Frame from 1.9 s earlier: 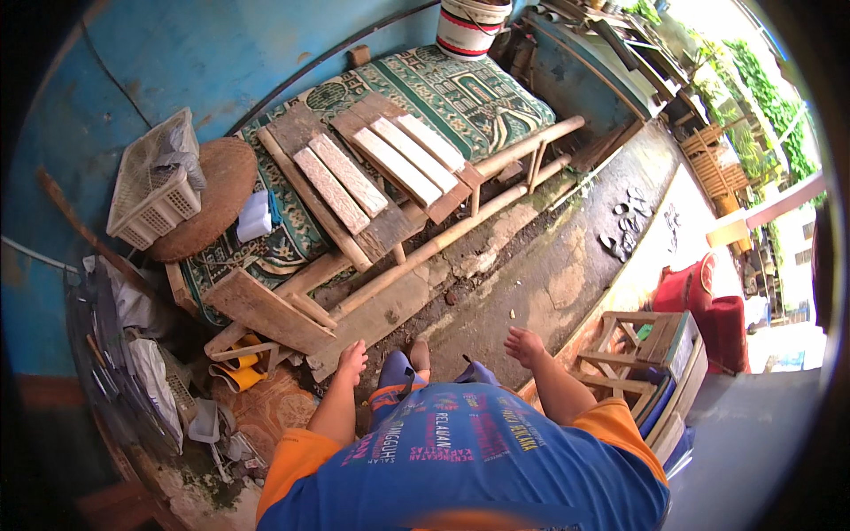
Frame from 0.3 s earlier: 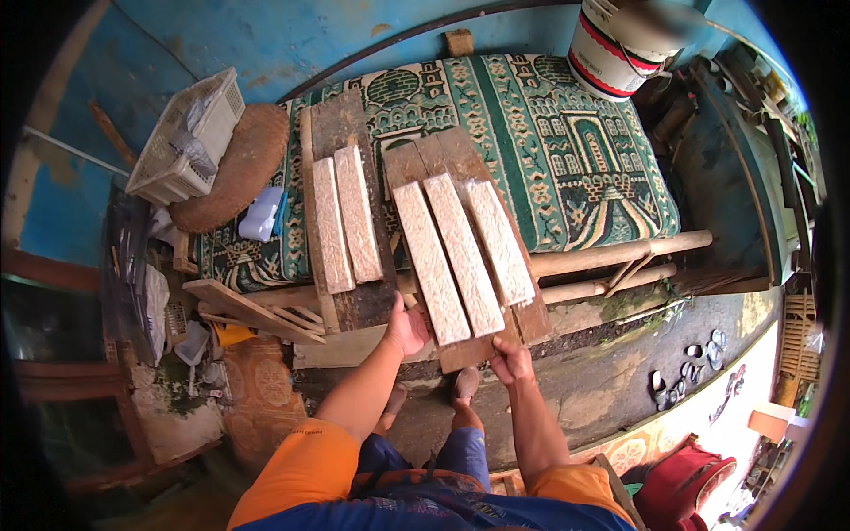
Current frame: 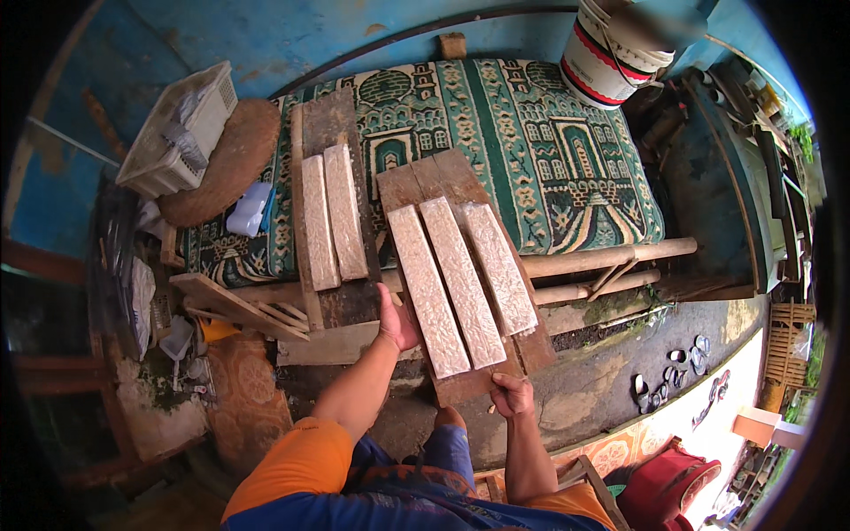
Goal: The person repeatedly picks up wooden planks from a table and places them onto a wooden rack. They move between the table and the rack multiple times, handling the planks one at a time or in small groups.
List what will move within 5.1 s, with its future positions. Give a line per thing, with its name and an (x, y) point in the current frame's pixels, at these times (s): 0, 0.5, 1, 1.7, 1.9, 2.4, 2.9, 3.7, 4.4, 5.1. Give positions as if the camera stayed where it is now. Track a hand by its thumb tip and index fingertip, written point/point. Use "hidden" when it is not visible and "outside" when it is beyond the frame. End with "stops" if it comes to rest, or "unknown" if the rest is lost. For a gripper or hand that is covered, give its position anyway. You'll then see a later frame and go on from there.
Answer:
wide wooden board with three wrapped tempeh blocks: (461, 275) (473, 303) (291, 399) (182, 499) (184, 519) (175, 521) (169, 516) (138, 513) (139, 508) (132, 497)
left hand: (375, 284)/(432, 286) (356, 329)/(441, 324) (232, 453)/(289, 423) outside/(195, 525) outside outside outside/(179, 524) outside/(156, 526) outside/(151, 519) (150, 522)/(141, 504)
right hand: (497, 378)/(498, 358) (555, 428)/(552, 388) (483, 458)/(464, 414) (200, 489)/(193, 464) (178, 500)/(176, 482) (169, 467)/(170, 461) (143, 470)/(150, 470) (144, 488)/(146, 485) (146, 490)/(147, 489) (140, 494)/(141, 494)

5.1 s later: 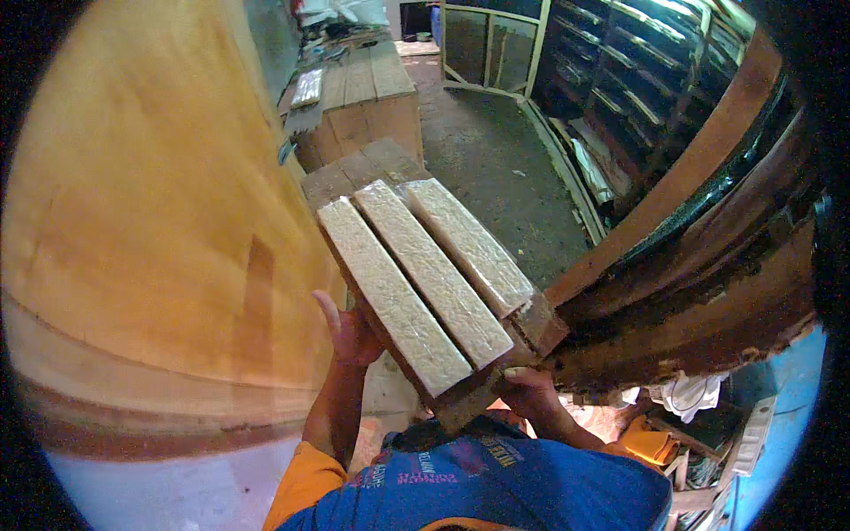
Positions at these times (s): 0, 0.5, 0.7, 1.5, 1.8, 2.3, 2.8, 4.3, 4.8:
wide wooden board with three wrapped tempeh blocks: (432, 272) (432, 274) (437, 273) (440, 264) (442, 256) (436, 261) (445, 244) (455, 213) (469, 220)
left hand: (312, 300)/(382, 275) (315, 298)/(381, 275) (315, 292)/(377, 268) (333, 280)/(396, 270) (336, 269)/(399, 264) (334, 264)/(404, 263) (352, 210)/(418, 238) (379, 163)/(423, 209) (403, 168)/(441, 213)
right hand: (509, 375)/(498, 366) (491, 385)/(481, 383) (491, 390)/(481, 384) (498, 386)/(494, 355) (497, 373)/(493, 354) (476, 389)/(482, 365) (438, 382)/(456, 355) (401, 339)/(427, 317) (416, 338)/(439, 316)

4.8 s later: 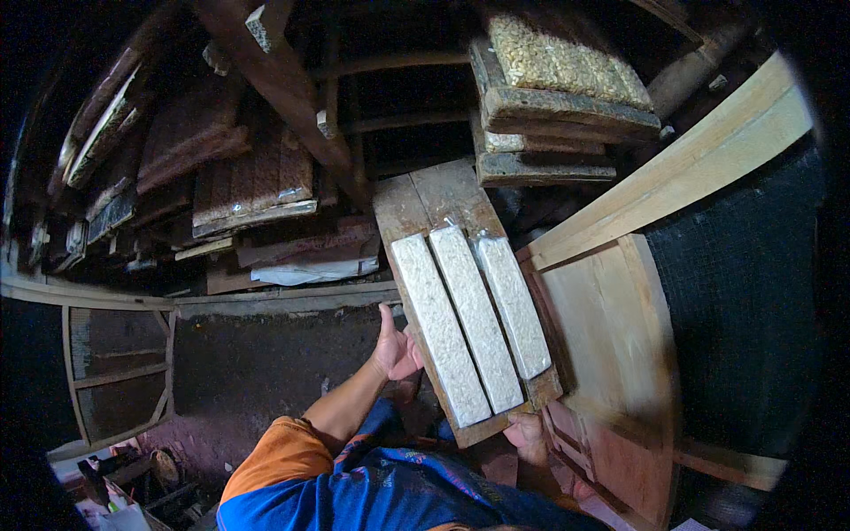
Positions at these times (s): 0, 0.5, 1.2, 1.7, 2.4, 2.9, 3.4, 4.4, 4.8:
wide wooden board with three wrapped tempeh blocks: (467, 300) (474, 265) (458, 228) (463, 195) (462, 188) (458, 184) (468, 207) stops
left hand: (377, 307)/(438, 314) (392, 255)/(445, 267) (349, 312)/(391, 315) (305, 386)/(340, 391) (302, 405)/(334, 412) (307, 395)/(336, 405) unknown
right hand: (512, 416)/(507, 385) (503, 365)/(497, 345) (476, 316)/(474, 304) (478, 252)/(474, 243) (497, 223)/(492, 217) (480, 222)/(475, 218) (499, 220)/(495, 215) (500, 220)/(496, 209) (509, 208)/(502, 202)

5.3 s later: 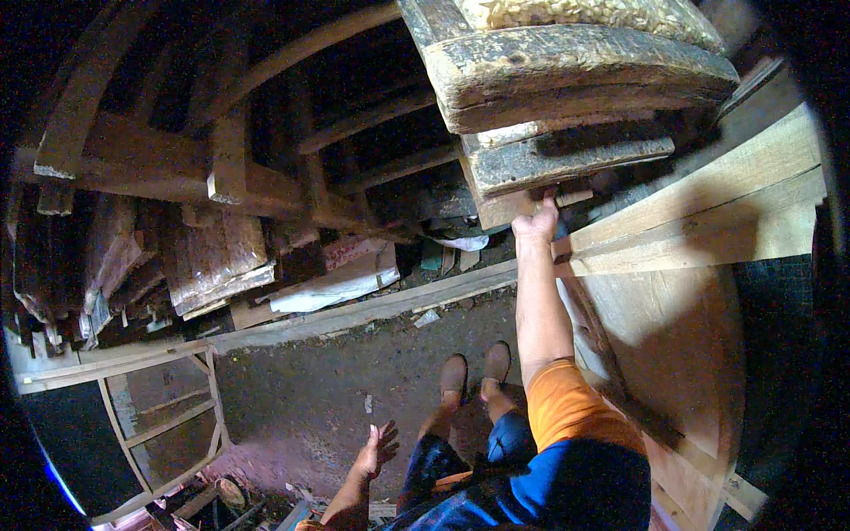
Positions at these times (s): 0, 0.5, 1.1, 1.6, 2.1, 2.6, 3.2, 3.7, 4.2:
wide wooden board with three wrapped tempeh blocks: (494, 203) (489, 195) (505, 178) (505, 178) hidden hidden hidden hidden hidden
left hand: (372, 425)/(392, 422) (365, 427)/(385, 425) (357, 432)/(375, 433) (397, 418)/(398, 411) (482, 457)/(473, 438) (553, 465)/(541, 448) (544, 475)/(538, 453) (506, 510)/(515, 489) (520, 517)/(524, 498)
right hand: (550, 185)/(540, 176) (556, 175)/(545, 162) (531, 429)/(534, 426) (520, 466)/(526, 455) outside (416, 523)/(416, 521) outside outside outside

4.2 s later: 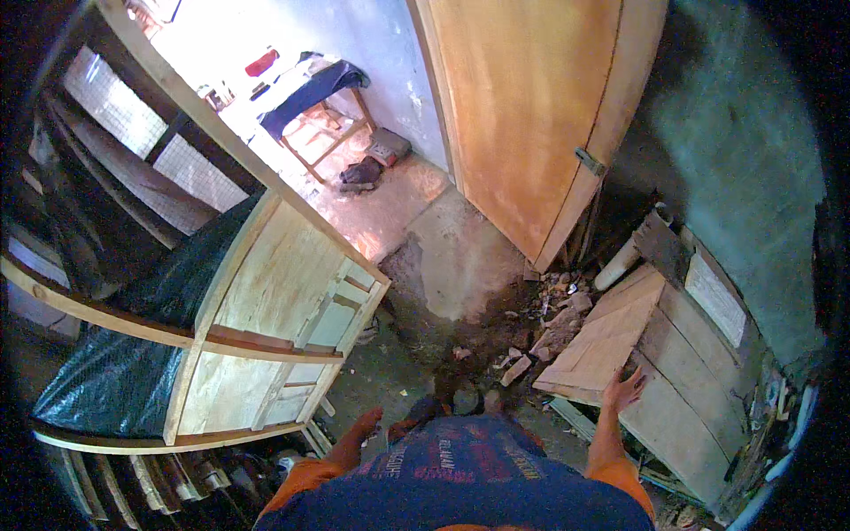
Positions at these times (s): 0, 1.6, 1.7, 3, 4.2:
dark jagged-ended plank with two wrapped tempeh blocks: (701, 281) (701, 281) (701, 281) (698, 300) (483, 340)
left hand: (381, 408)/(381, 406) (504, 339)/(500, 336) (511, 340)/(507, 337) (638, 252)/(635, 255) (350, 315)/(366, 299)
right hand: (621, 370)/(641, 368) (613, 367)/(638, 377) (618, 367)/(642, 378) (733, 371)/(734, 373) (645, 407)/(640, 399)

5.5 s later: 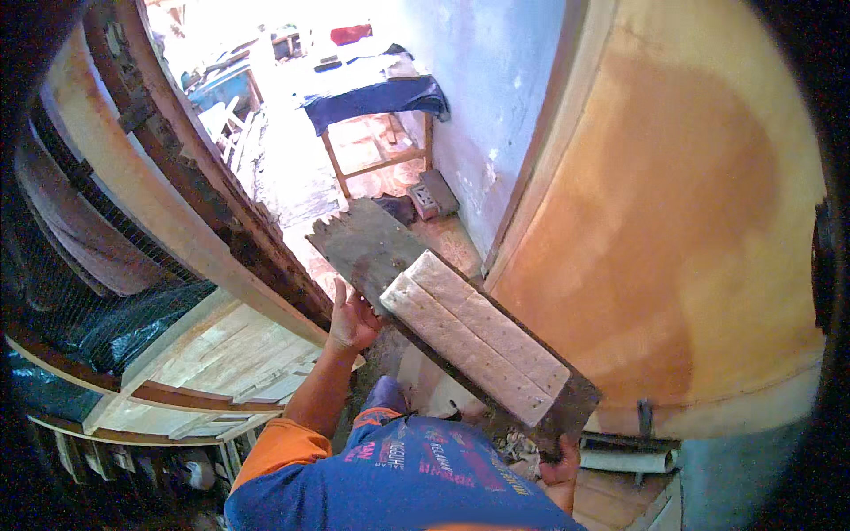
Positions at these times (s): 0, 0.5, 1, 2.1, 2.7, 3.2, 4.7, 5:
dark jagged-ended plank with two wrapped tempeh blocks: (452, 325) (411, 219) (347, 159) (254, 120) (228, 116) (230, 108) (225, 106) (220, 114)
left hand: (336, 279)/(373, 273) (321, 227)/(352, 216) (272, 206)/(296, 192) (209, 202)/(222, 190) (190, 182)/(204, 174) (195, 163)/(209, 159) (207, 134)/(218, 129) (207, 138)/(218, 133)
right hand: (564, 437)/(567, 420) (549, 325)/(550, 313) (487, 209)/(485, 204) (341, 118)/(342, 123) (299, 113)/(303, 116) (292, 105)/(297, 108) (273, 100)/(274, 103) (266, 109)/(267, 113)

